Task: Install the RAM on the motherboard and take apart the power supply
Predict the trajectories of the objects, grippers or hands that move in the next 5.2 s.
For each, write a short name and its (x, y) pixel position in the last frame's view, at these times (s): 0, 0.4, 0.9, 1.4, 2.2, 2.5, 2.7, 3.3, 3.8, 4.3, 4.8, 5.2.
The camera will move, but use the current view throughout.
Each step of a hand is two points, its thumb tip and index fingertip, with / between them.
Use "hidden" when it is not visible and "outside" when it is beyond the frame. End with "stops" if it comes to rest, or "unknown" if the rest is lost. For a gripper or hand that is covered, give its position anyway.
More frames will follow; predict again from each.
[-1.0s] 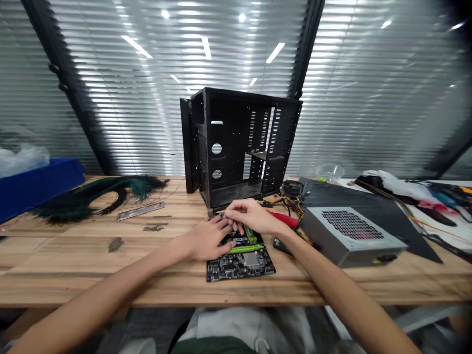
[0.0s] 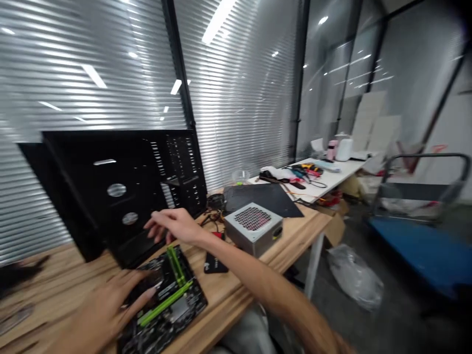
black motherboard with green slots: (162, 298) (161, 308) (160, 307) (157, 308) (157, 311) (163, 309) (164, 306) stops
left hand: (146, 288)/(155, 277) (131, 273)/(118, 302) (120, 263)/(116, 298) (122, 269)/(103, 309) (124, 273)/(133, 287) (148, 302)/(154, 286) (151, 326)/(161, 284) (156, 324)/(164, 282) stops
right hand: (149, 216)/(145, 230) (157, 214)/(147, 220) (159, 215)/(151, 216) (162, 211)/(160, 219) (135, 270)/(139, 272) (139, 261)/(143, 263) (140, 257)/(145, 260) (141, 254)/(147, 259) (143, 248)/(150, 255) (146, 245)/(152, 251) (154, 233)/(158, 241) (164, 238)/(167, 244)

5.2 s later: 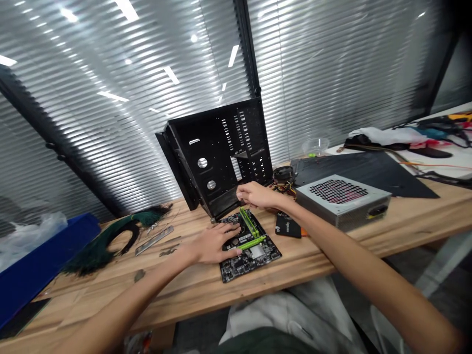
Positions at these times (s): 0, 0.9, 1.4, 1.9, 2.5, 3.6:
left hand: (241, 253)/(243, 229) (242, 254)/(242, 229) (241, 254)/(242, 229) (240, 253)/(242, 226) (224, 221)/(224, 224) (220, 218)/(222, 219)
right hand: (240, 196)/(243, 201) (259, 231)/(274, 233) (260, 208)/(277, 214) (253, 178)/(264, 190) (260, 182)/(269, 195) (251, 191)/(251, 197)

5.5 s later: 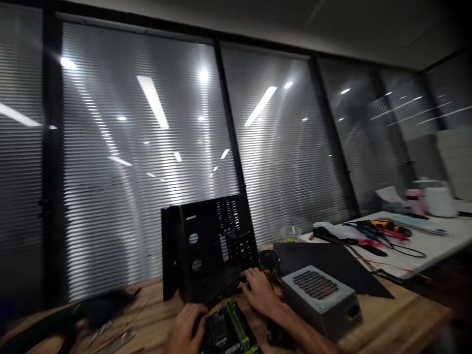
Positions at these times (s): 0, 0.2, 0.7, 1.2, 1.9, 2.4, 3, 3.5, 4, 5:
right hand: (244, 286)/(240, 281) (230, 310)/(224, 289) (229, 323)/(225, 321) (231, 347)/outside (231, 322)/(233, 327) (233, 313)/(230, 313) (233, 317)/(228, 305) (231, 324)/(228, 323) (237, 331)/(228, 337) (241, 322)/(232, 325)

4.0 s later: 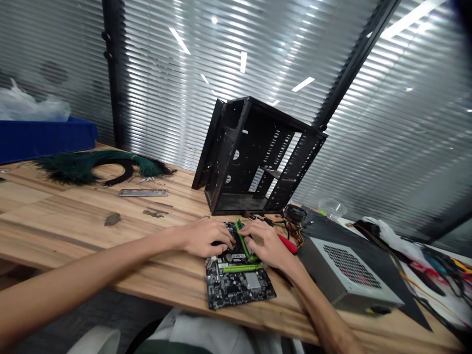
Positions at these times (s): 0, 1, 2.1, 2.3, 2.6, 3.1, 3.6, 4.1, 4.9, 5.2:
left hand: (225, 249)/(235, 253) (224, 252)/(233, 252) (222, 245)/(230, 248) (222, 242)/(225, 245) (224, 238)/(228, 241) (224, 239)/(228, 241) (224, 238)/(229, 241) (224, 234)/(233, 226) (223, 224)/(227, 219) (223, 221)/(227, 217)
right hand: (247, 239)/(239, 237) (253, 236)/(244, 232) (241, 232)/(237, 230) (243, 231)/(239, 235) (244, 229)/(242, 232) (245, 221)/(243, 224) (249, 222)/(241, 217) (245, 224)/(239, 221) (244, 226)/(240, 219) (246, 225)/(243, 220)

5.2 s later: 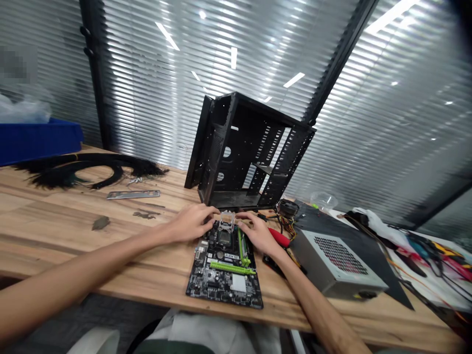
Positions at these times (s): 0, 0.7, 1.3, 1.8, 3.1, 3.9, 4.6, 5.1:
left hand: (215, 219)/(219, 215) (215, 221)/(219, 216) (215, 222)/(219, 218) (214, 222)/(217, 219) (215, 222)/(217, 222) (214, 223)/(217, 221) (217, 223)/(216, 225) (220, 257)/(230, 250)
right hand: (239, 222)/(236, 217) (239, 221)/(239, 218) (239, 221)/(238, 222) (241, 219)/(240, 220) (242, 222)/(238, 220) (239, 223)/(233, 225) (238, 223)/(238, 224) (242, 227)/(249, 236)

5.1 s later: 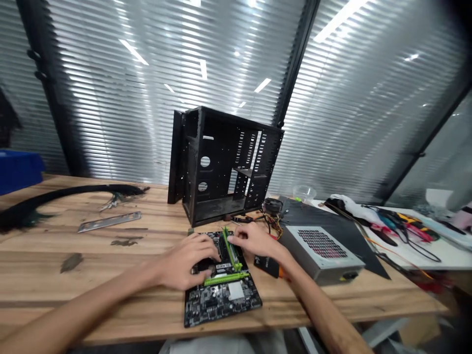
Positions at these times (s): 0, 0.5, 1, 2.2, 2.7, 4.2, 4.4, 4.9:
black motherboard with green slots: (220, 275) (211, 267) (206, 263) (195, 258) stops
red-handled screwdriver: (262, 238) (262, 238) (262, 238) (254, 233) (288, 199) (321, 210) stops
left hand: (210, 272)/(219, 262) (207, 250)/(210, 243) (202, 239)/(200, 237) (189, 228)/(185, 227) (193, 226)/(186, 225) (195, 230)/(188, 229) stops
right hand: (230, 235)/(238, 242) (234, 230)/(235, 230) (303, 205)/(309, 207) (265, 236)/(271, 226) (286, 186)/(295, 188) (318, 181)/(333, 189) (317, 181)/(334, 187) (316, 178)/(331, 190)

